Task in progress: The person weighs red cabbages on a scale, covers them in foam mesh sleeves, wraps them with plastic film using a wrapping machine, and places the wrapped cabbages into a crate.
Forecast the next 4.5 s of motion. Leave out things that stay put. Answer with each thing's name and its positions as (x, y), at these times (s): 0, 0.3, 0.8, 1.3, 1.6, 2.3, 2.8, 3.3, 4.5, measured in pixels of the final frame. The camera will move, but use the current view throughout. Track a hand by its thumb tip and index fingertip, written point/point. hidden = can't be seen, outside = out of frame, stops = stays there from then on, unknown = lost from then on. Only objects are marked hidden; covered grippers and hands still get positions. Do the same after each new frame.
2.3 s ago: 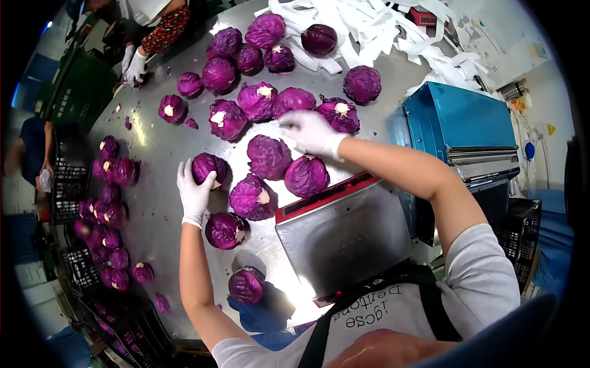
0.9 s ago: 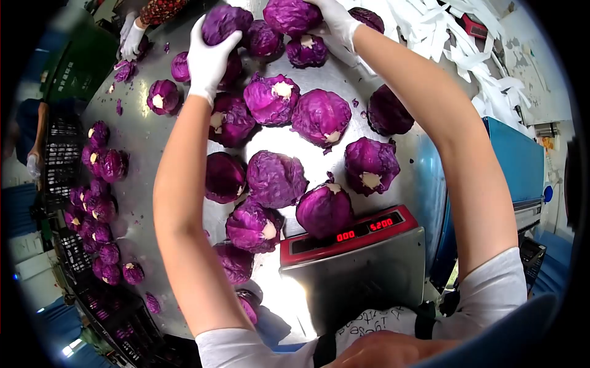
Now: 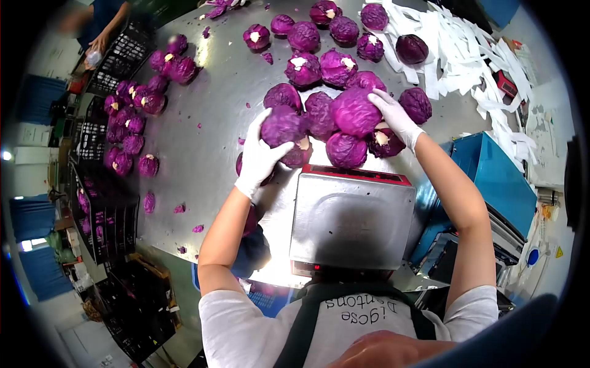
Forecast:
dark red cabbage: (283, 128) (307, 138) (313, 175) (323, 196) (323, 207) (332, 221) (358, 227) (362, 232) (368, 245)
small red cabbage: (256, 38) (256, 38) (256, 38) (256, 38) (256, 38) (256, 38) (256, 38) (257, 35) (331, 224)
left hand: (293, 143)/(271, 110) (311, 160)/(295, 117) (313, 183)/(307, 151) (313, 211)/(325, 161) (317, 207)/(327, 185) (319, 216)/(332, 197) (353, 237)/(350, 206) (269, 38)/(238, 30) (336, 244)/(322, 215)
right hand: (369, 95)/(369, 93) (337, 140)/(330, 111) (330, 165)/(327, 153) (350, 174)/(346, 171) (457, 97)/(435, 88) (332, 208)/(346, 206) (397, 126)/(389, 110) (355, 241)/(360, 204) (433, 227)/(433, 209)

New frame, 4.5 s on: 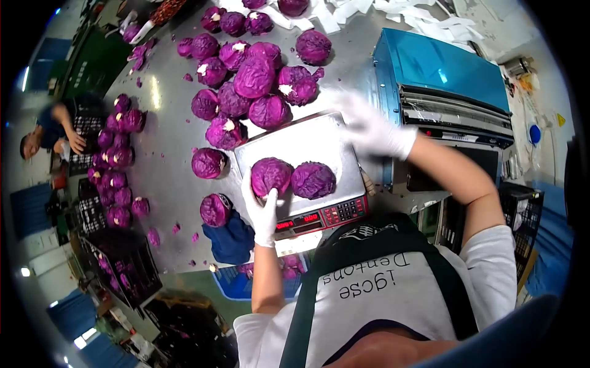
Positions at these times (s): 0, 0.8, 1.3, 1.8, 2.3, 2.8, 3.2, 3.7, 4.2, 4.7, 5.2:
dark red cabbage: (313, 180) (313, 180) (313, 180) (313, 180) (313, 180) (313, 180) (313, 180) (313, 180) (313, 180) (314, 181) (335, 222)
small red cabbage: (271, 177) (273, 167) (273, 167) (273, 167) (273, 167) (273, 167) (273, 167) (273, 167) (273, 167) (272, 167) (291, 235)
white foam mesh sleeve: hidden hidden (437, 19) (411, 189) (428, 209) (401, 265) (409, 243) (370, 255) (334, 238) (294, 169) (312, 231)
left hand: (275, 190)/(249, 170) (284, 200)/(259, 194) (343, 196)/(331, 183) (378, 185)/(365, 162) (406, 232)/(403, 218) (360, 244)/(356, 223) (344, 253)/(352, 246) (347, 250)/(371, 247) (310, 239)/(330, 231) (266, 145)/(259, 136) (273, 219)/(290, 213)
right hand: (341, 129)/(327, 113) (425, 32)/(424, 25) (433, 12)/(429, 11) (431, 208)/(416, 203) (436, 165)/(438, 133) (362, 240)/(359, 237) (371, 233)/(363, 219) (392, 203)/(377, 210) (368, 213)/(365, 202) (335, 167)/(332, 155) (344, 184)/(326, 186)

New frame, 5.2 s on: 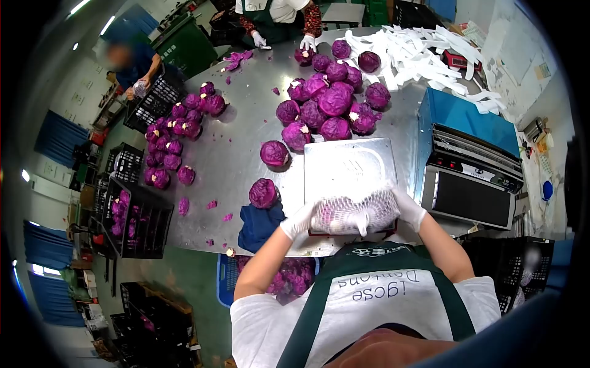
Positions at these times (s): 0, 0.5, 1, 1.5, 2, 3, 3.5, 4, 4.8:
dark red cabbage: (373, 211) (375, 212) (367, 171) (370, 176) (489, 126) (487, 126) (499, 124) (499, 124) (499, 130)
small red cabbage: (334, 215) (339, 218) (336, 170) (341, 165) (488, 99) (487, 103) (499, 104) stops
white foam mesh sleeve: (354, 213) (357, 215) (351, 175) (355, 172) (488, 113) (487, 115) (499, 114) (499, 114) (498, 120)
clear plastic film: hidden hidden hidden hidden hidden hidden hidden (509, 152) (499, 127)
left hand: (325, 195)/(337, 200) (329, 219)/(340, 208) (314, 196)/(330, 197) (341, 164)/(335, 155) (481, 96)/(473, 87) (486, 103)/(471, 89) (477, 113)/(479, 102) (483, 138)/(482, 141) (498, 131)/(491, 109)
right hand: (386, 179)/(371, 183) (376, 211)/(370, 199) (371, 198)/(360, 208) (379, 176)/(375, 168) (492, 130)/(486, 129) (490, 108)/(483, 101) (508, 131)/(506, 121) (530, 173)/(530, 178) (502, 134)/(500, 102)

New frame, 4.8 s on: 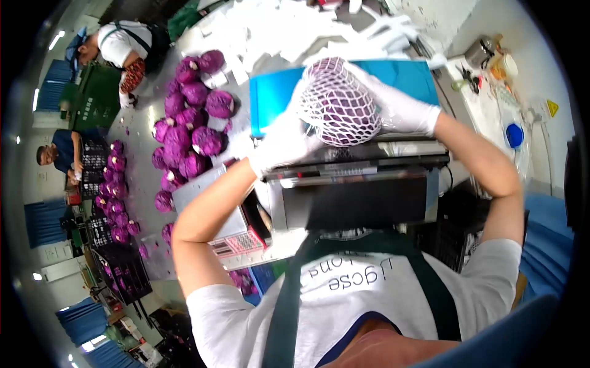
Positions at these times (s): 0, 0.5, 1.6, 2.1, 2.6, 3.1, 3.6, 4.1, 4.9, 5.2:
dark red cabbage: (348, 118) (336, 241) (338, 264) (314, 306) (304, 297) (423, 321) (462, 305) (473, 288) hidden hidden
small red cabbage: (327, 81) (330, 219) (338, 234) (351, 306) (345, 313) (458, 307) (480, 306) (485, 290) hidden hidden
dark red cabbage: hidden hidden hidden hidden hidden hidden hidden hidden (133, 149) (152, 119)
white foam mesh sleeve: (338, 103) (333, 231) (338, 249) (341, 298) (326, 306) (441, 314) (471, 305) (478, 289) hidden hidden
clear plastic film: (343, 115) (337, 222) (348, 250) (341, 295) (326, 305) (441, 313) (470, 305) (478, 289) hidden hidden
wrapped cabbage pack: (478, 272) (478, 272) (478, 272) (478, 272) (478, 272) (478, 272) (483, 276) (494, 285) hidden hidden
left hand: (332, 130)/(320, 87) (309, 225)/(322, 243) (338, 241)/(348, 243) (333, 281)/(349, 267) (323, 307)/(327, 300) (438, 307)/(444, 296) (476, 286)/(496, 271) (477, 304)/(489, 291) (176, 216)/(171, 206) (158, 149)/(144, 143)
right hand: (356, 120)/(342, 63) (370, 219)/(354, 235) (379, 248)/(374, 253) (300, 352)/(305, 352) (324, 285)/(322, 282) (450, 312)/(446, 305) (472, 313)/(473, 304) (482, 291)/(485, 289) (186, 176)/(176, 158) (171, 118)/(161, 97)

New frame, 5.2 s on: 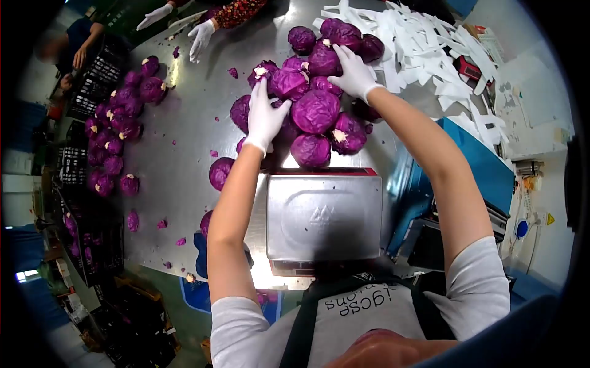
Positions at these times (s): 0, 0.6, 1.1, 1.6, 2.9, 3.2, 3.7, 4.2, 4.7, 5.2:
bright red cabbage with white stem: (289, 84) (272, 89) (310, 231) stops
dark red cabbage: (324, 61) (343, 67) (357, 235) (356, 242) stops
white foam mesh sleeve: hidden hidden hidden hidden (485, 229) (435, 306) (389, 320) (393, 305) (378, 316) (367, 286)
left hand: (288, 102)/(263, 79) (264, 92)/(259, 81) (322, 246)/(290, 229) (323, 261)/(288, 245) (377, 295)/(375, 282) (373, 306)/(371, 287) (354, 312)/(357, 306) (351, 311)/(355, 309) (360, 320)/(377, 319) (347, 299)/(352, 289)
right hand: (331, 78)/(336, 43) (354, 63)/(341, 61) (357, 256)/(363, 209) (381, 268)/(383, 233) (534, 192)/(534, 175) (421, 273)/(410, 267) (367, 296)/(365, 291) (376, 281)/(367, 277) (409, 268)/(395, 272) (396, 265)/(401, 267)

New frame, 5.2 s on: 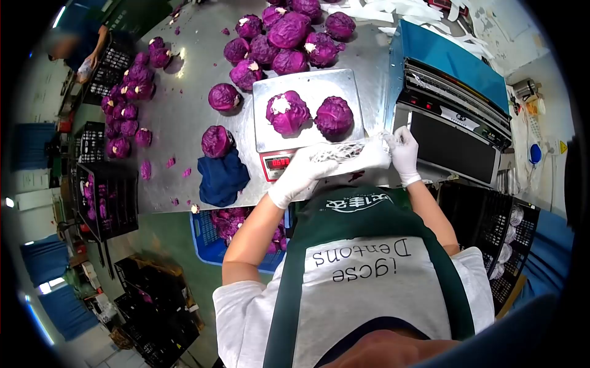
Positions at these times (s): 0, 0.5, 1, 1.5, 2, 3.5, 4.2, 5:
bright red cabbage with white stem: (288, 113) (287, 113) hidden hidden hidden (288, 106) (491, 27) (489, 52)
dark red cabbage: (334, 117) (329, 114) (330, 173) (348, 143) (318, 111) (327, 119) (483, 67) (469, 71)
white foam mesh sleeve: (352, 155) (308, 114) (325, 176) (352, 147) (339, 113) (308, 112) (486, 52) (479, 60)
left hand: (326, 156)/(330, 147) (265, 110)/(270, 105) (341, 128)/(348, 130) (402, 146)/(404, 151) (390, 135)/(393, 140) (287, 91)/(275, 84) (494, 31)/(484, 18) (478, 51)/(462, 34)
right hand: (384, 141)/(390, 142) (338, 99)/(335, 98) (357, 155)/(359, 140) (366, 144)/(383, 134) (348, 136)/(369, 124) (327, 117)/(337, 108) (500, 65)/(487, 59) (489, 72)/(481, 79)

